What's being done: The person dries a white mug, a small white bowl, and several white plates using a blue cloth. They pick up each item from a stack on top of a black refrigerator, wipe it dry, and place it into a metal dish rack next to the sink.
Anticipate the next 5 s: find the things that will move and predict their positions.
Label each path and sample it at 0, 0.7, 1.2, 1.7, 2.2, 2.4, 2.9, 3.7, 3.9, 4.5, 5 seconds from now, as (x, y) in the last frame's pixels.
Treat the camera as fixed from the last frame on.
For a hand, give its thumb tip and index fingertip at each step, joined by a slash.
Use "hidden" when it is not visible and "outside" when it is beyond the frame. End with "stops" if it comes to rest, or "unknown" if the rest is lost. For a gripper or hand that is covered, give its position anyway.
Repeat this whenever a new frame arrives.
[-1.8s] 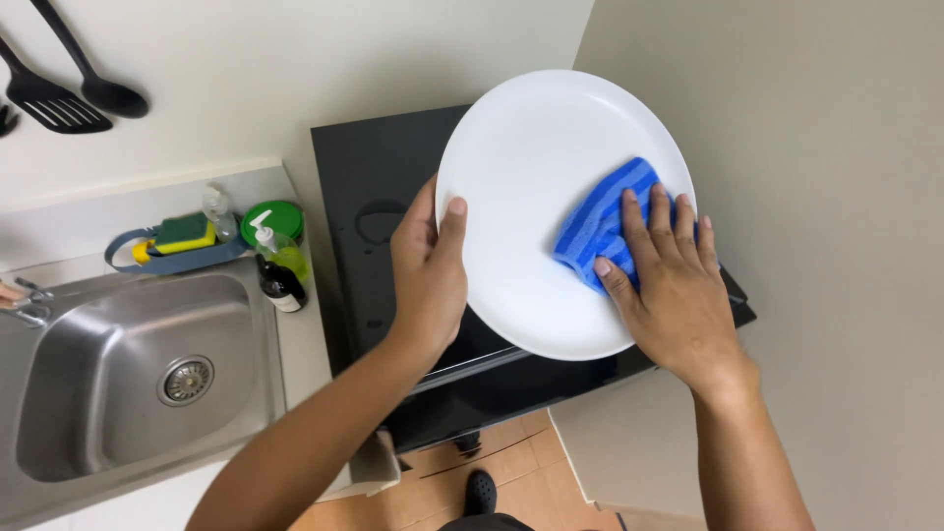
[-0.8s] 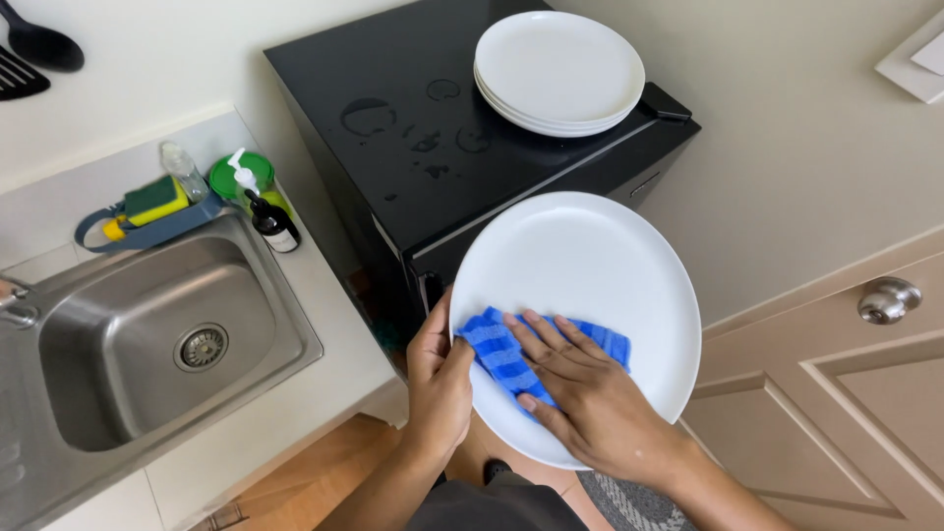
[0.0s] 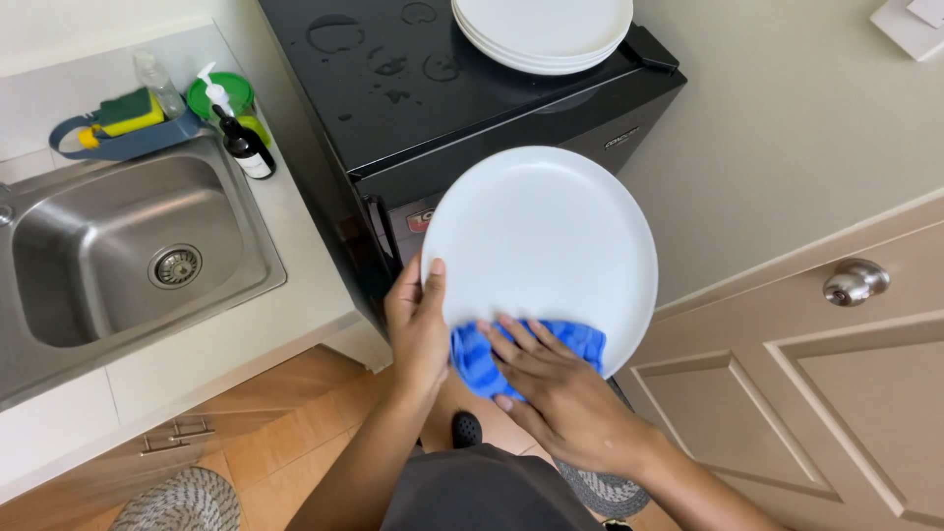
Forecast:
blue striped cloth: (524, 354) (476, 357) (451, 280) (203, 294) (197, 263) (76, 339) (98, 303) outside outside (108, 505) outside
white plate: (540, 268) (504, 311) (378, 388) (294, 354) (208, 354) (198, 342) (228, 372) (209, 424) (223, 436) (155, 433) (198, 425)
left hand: (440, 262)/(449, 236) (394, 322)/(400, 291) (184, 420)/(211, 385) outside/(17, 451) (63, 493)/(77, 479) (90, 457)/(97, 434) (93, 485)/(121, 448) outside/(74, 505) outside/(77, 511) outside/(33, 526) (89, 516)/(95, 489)
right hand: (504, 400)/(495, 351) (445, 400)/(434, 346) (431, 304)/(431, 271) (219, 288)/(207, 280) (188, 293)/(193, 264) (73, 393)/(99, 312) (99, 358)/(73, 286) (129, 528)/(133, 504) outside outside/(110, 476) outside

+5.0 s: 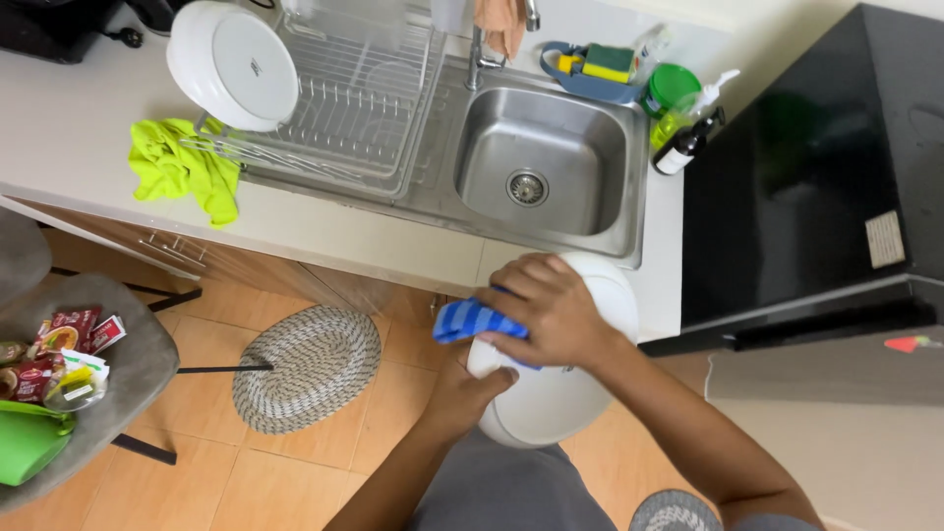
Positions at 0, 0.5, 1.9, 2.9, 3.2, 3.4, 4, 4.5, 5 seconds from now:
blue striped cloth: (479, 323) (517, 296) (322, 192) (362, 204) (428, 247) (504, 302) (668, 456) outside outside
white plate: (555, 351) (477, 223) (261, 68) (228, 61) (250, 67) (250, 67) hidden hidden hidden
left hand: (510, 372)/(515, 353) (457, 289)/(455, 279) (203, 54)/(202, 47) (199, 86)/(165, 58) (404, 218)/(413, 204) (491, 275)/(498, 271) (737, 410)/(733, 406) outside outside
right hand: (492, 313)/(496, 277) (531, 259)/(501, 257) (316, 188)/(323, 206) (386, 203)/(368, 196) (470, 256)/(443, 245) (509, 321)/(509, 311) (635, 522)/(615, 491) outside outside

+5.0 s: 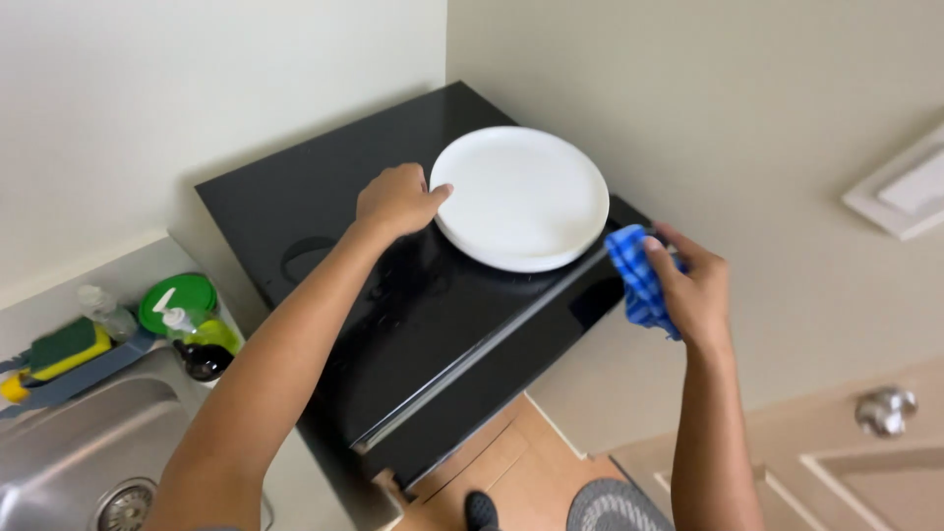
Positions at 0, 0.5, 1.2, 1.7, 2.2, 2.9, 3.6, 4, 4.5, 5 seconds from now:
blue striped cloth: (643, 277) (620, 221) (617, 220) (680, 149) (534, 306) (590, 471) outside outside outside outside
white plate: (521, 192) (528, 180) (528, 167) (479, 147) (545, 229) outside outside outside outside outside
left hand: (447, 190)/(423, 205) (446, 174)/(431, 195) (452, 153)/(454, 151) (388, 148)/(394, 143) (443, 246)/(453, 227) outside/(438, 525) outside outside outside outside
right hand: (653, 243)/(661, 225) (605, 194)/(621, 188) (606, 191)/(619, 185) (703, 141)/(714, 112) (540, 350)/(507, 310) (572, 507)/(570, 424) outside outside outside outside

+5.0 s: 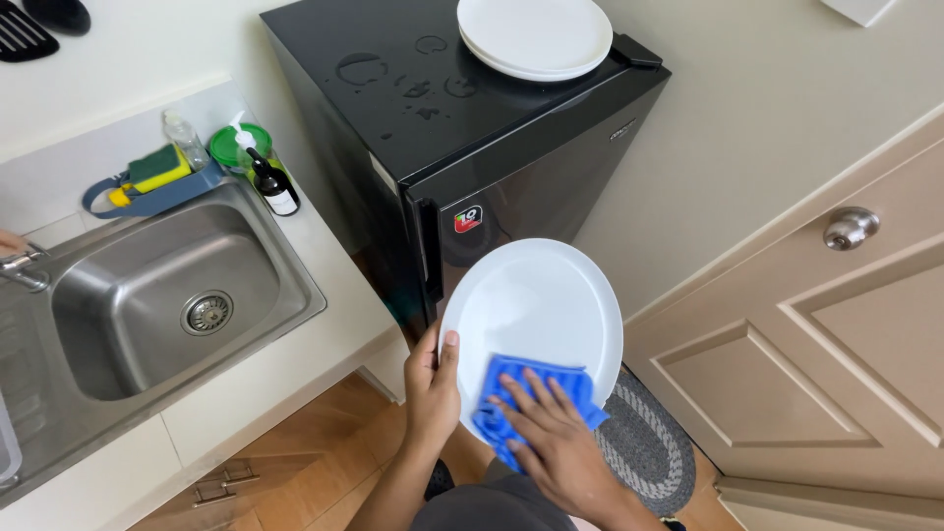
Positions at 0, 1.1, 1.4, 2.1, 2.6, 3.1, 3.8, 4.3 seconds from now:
blue striped cloth: (537, 401) (687, 358) (698, 295) (599, 310) (444, 393) (441, 365) (351, 432) (395, 416)
white plate: (531, 342) (636, 403) (627, 351) (542, 365) (375, 379) (348, 431) (339, 414) (393, 401)
left hand: (455, 333)/(465, 312) (627, 457)/(639, 436) (628, 411)/(633, 389) (535, 423)/(532, 424) (345, 453)/(355, 438) (296, 504)/(307, 461) (314, 471)/(316, 441) (348, 452)/(357, 420)
right hand: (518, 430)/(505, 384) (669, 342)/(647, 334) (694, 292)/(678, 283) (570, 314)/(589, 265) (437, 389)/(454, 343) (437, 327)/(430, 336) (349, 438)/(320, 400) (426, 352)/(418, 316)

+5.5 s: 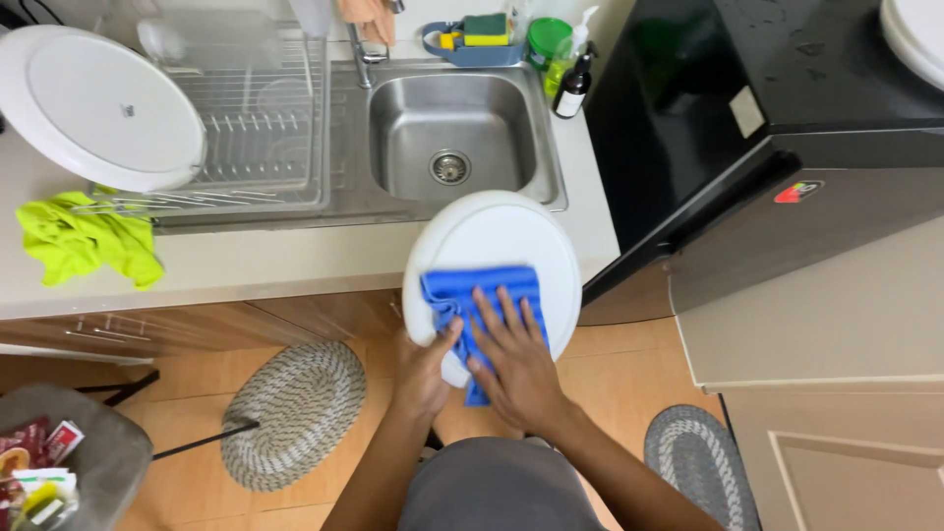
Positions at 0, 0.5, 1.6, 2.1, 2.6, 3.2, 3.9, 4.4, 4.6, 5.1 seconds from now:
blue striped cloth: (484, 317) (444, 225) (265, 253) (211, 247) (220, 251) (237, 266) (290, 251) (524, 284) (582, 243) (936, 219)
white plate: (491, 289) (452, 311) (130, 110) (162, 111) (164, 112) (161, 123) (144, 112) (144, 112) (144, 112) hidden
left hand: (458, 326)/(454, 302) (382, 331)/(391, 309) (46, 101)/(40, 95) (75, 95)/(71, 88) (66, 95)/(14, 76) (70, 110)/outside (207, 178)/(208, 154) (505, 239)/(506, 230) (573, 216)/(576, 189) (771, 49)/(762, 46)
right hand: (475, 357)/(472, 313) (440, 224)/(453, 190) (255, 241)/(263, 249) (202, 234)/(211, 244) (212, 239)/(220, 249) (235, 251)/(238, 264) (337, 231)/(297, 227) (574, 284)/(522, 266) unknown

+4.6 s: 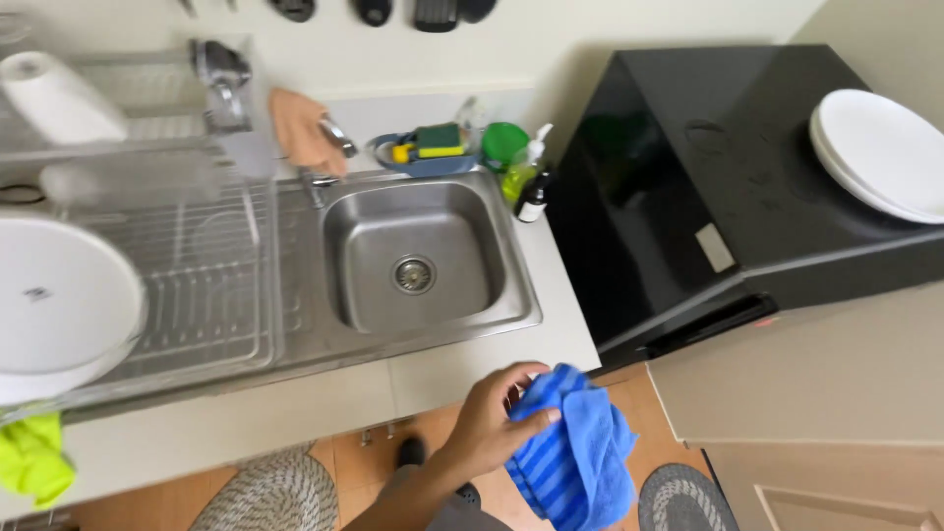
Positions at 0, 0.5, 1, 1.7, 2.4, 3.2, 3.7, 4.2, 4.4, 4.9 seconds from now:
blue striped cloth: (572, 448) (919, 393) outside outside outside outside (911, 264) (909, 383) (882, 407) (769, 429)
white plate: (887, 152) (887, 152) (887, 152) (896, 156) (922, 138) outside (819, 228) (799, 302) (804, 279) (668, 255)
left hand: (556, 416)/(553, 377) (723, 228)/(711, 219) (842, 133)/(807, 145) (812, 130)/(801, 144) (870, 105)/(856, 102) (906, 120)/(896, 101) (746, 206)/(740, 190) (707, 285)/(706, 271) (713, 282)/(711, 267) (592, 320)/(586, 307)

